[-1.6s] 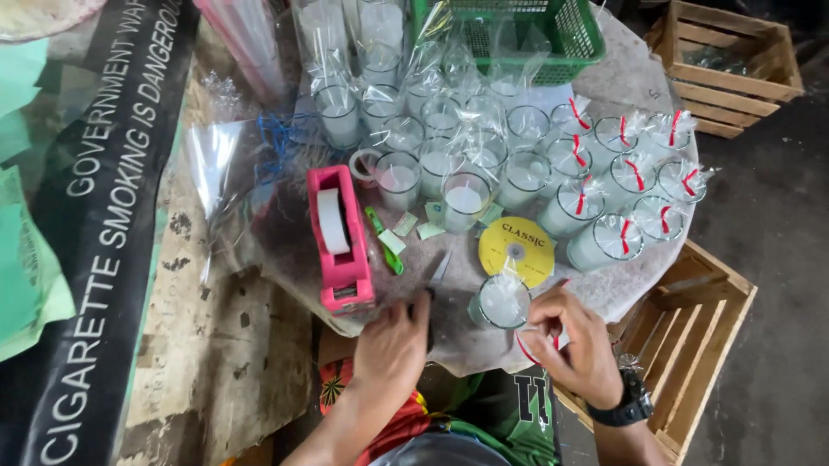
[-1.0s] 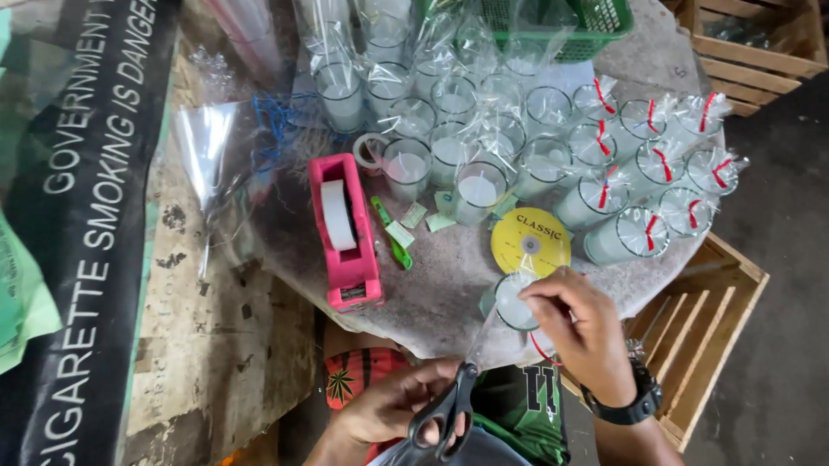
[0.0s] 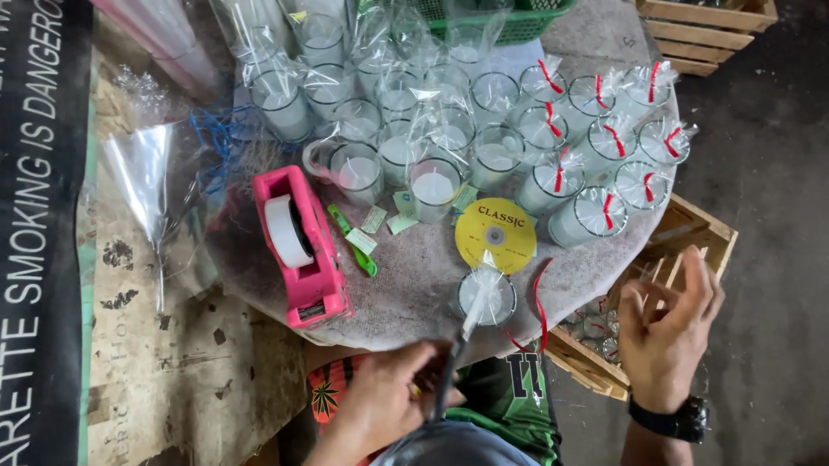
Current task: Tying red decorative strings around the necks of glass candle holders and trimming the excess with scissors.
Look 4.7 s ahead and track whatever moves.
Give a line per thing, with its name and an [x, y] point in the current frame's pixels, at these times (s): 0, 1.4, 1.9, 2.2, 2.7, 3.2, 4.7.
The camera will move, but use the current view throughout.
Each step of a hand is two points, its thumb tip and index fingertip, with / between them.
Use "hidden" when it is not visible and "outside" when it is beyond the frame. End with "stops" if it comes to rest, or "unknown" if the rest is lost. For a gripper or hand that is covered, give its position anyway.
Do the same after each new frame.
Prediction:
black-handled scissors: [453, 360] [418, 294] stops
red ribbon: [540, 311] [496, 245] [481, 255] [490, 278] [495, 300] [504, 301] [506, 305]
left hand: [460, 395]/[451, 350] [473, 252]/[471, 220] [471, 257]/[466, 253] [460, 281]/[453, 284] [496, 326]/[498, 309] [491, 321]/[486, 307] [493, 299]/[488, 305]
right hand: [626, 292]/[663, 260] [517, 247]/[510, 241] [498, 255]/[494, 254] [517, 277]/[513, 273] [510, 321]/[519, 320] [527, 303]/[537, 305] [517, 300]/[514, 300]

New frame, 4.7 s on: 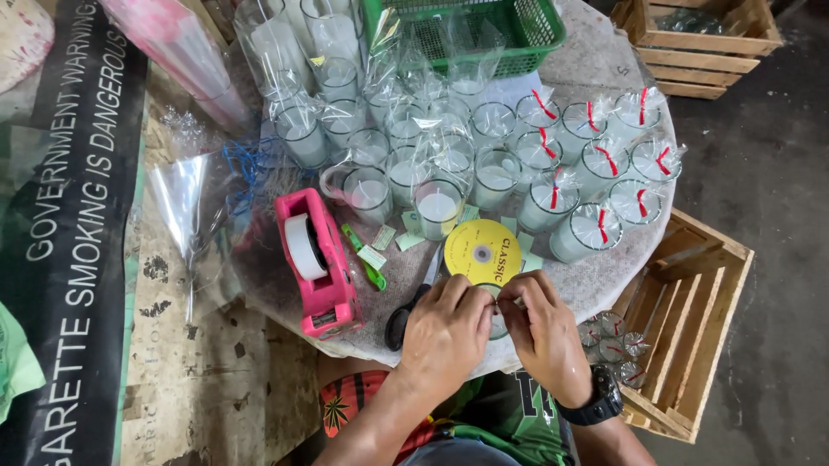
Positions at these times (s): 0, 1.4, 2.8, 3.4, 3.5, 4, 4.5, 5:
black-handled scissors: [417, 300] [417, 300] [421, 293] [412, 330] [415, 329] [442, 370] [483, 370] [489, 362]
cellophane-wrapped glass candle: [492, 312] [485, 307] [483, 305] [494, 295] [490, 301] stops
red ribbon: [494, 304] [475, 306] [479, 336] stops
left hand: [485, 302]/[481, 307] [466, 317]/[458, 320] [416, 313]/[407, 297] [405, 349]/[396, 309] [412, 360]/[400, 314] [441, 423]/[452, 378] [482, 431]/[485, 384] [489, 409]/[485, 357]
right hand: [509, 304]/[506, 303] [491, 314]/[480, 287] [496, 325]/[502, 279] [507, 322]/[515, 275] [504, 324]/[509, 285] [498, 321]/[506, 309] [522, 314]/[518, 306] [533, 306]/[526, 299]

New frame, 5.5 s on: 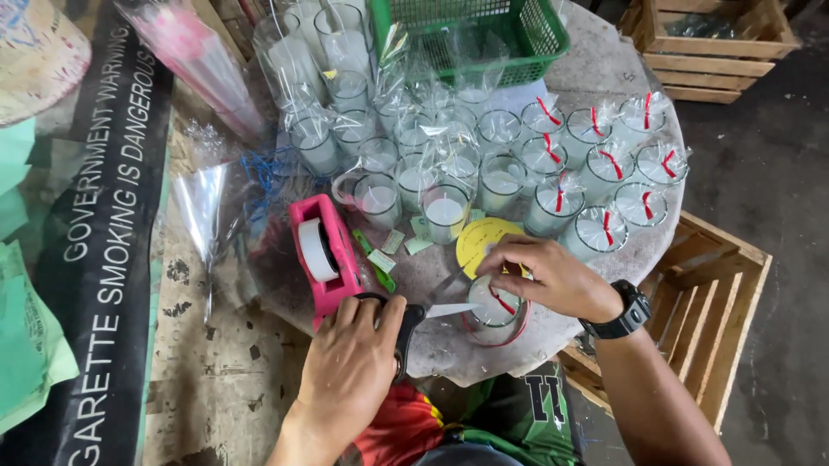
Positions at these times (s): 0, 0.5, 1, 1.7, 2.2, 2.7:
black-handled scissors: [409, 317] [456, 297] [454, 289] [441, 320] stops
cellophane-wrapped glass candle: [494, 306] [494, 306] [494, 306] [520, 279] [614, 74] hidden
left hand: [384, 349]/[398, 301] [421, 313]/[437, 290] [426, 307]/[428, 293] [432, 354]/[421, 319] stops
right hand: [491, 284]/[479, 273] [498, 288]/[501, 284] [512, 296]/[511, 289] [532, 292]/[533, 221] [600, 81]/[626, 33] [529, 101]/[536, 55]

